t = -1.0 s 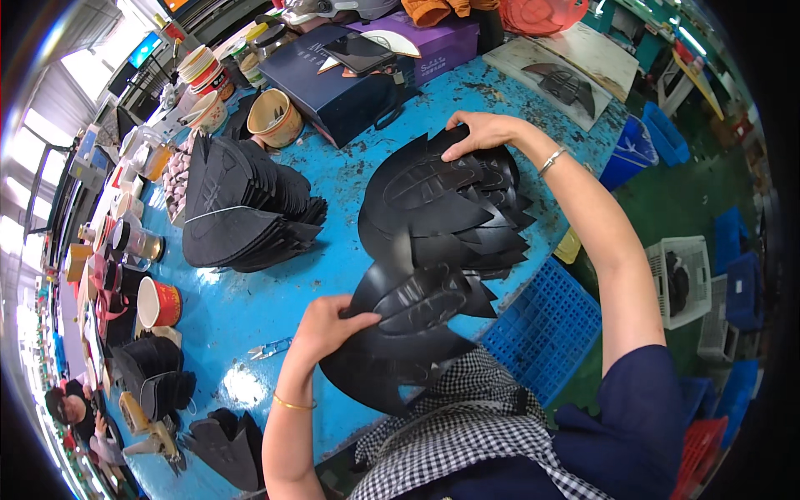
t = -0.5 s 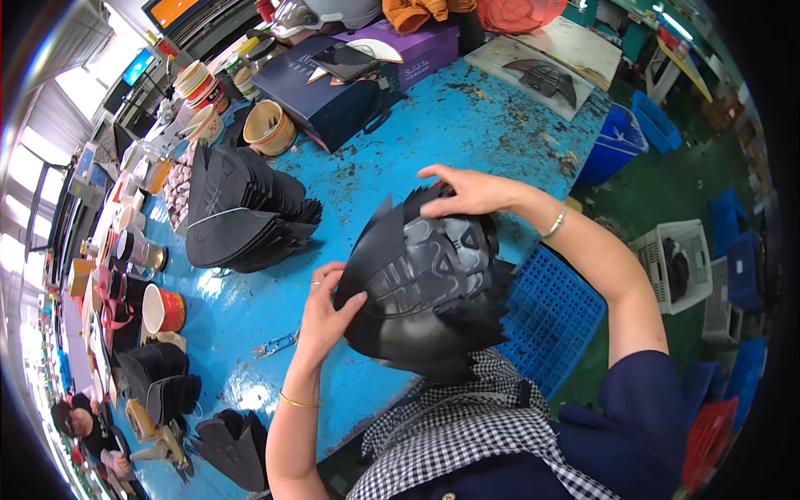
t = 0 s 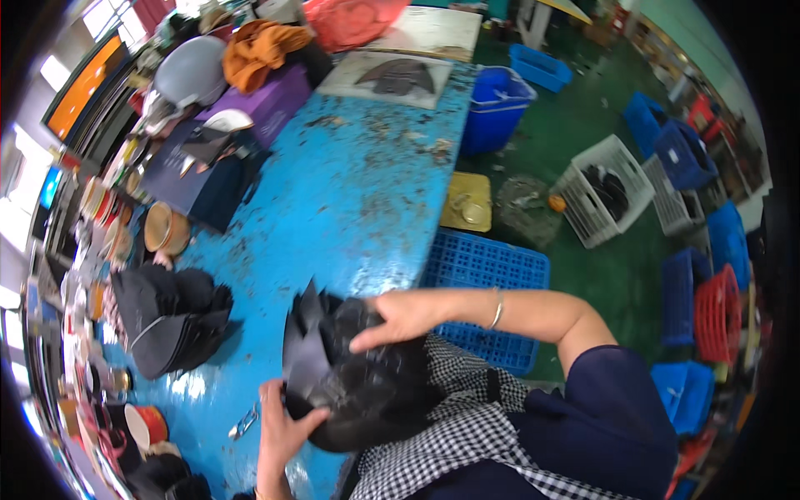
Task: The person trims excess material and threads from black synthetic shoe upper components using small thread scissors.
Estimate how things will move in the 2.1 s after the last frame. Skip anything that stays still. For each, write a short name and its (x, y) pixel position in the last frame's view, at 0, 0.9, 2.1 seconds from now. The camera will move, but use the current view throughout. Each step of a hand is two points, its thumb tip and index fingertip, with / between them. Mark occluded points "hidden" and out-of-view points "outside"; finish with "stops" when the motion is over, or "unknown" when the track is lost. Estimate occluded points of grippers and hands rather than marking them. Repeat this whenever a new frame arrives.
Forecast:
stack of black shoe uppers: (360, 369) (370, 416) (277, 447)
left hand: (323, 411)/(282, 374) (342, 445)/(327, 394) (291, 475)/(253, 482)
right hand: (357, 349)/(351, 321) (411, 432)/(350, 380) (310, 428)/(259, 393)

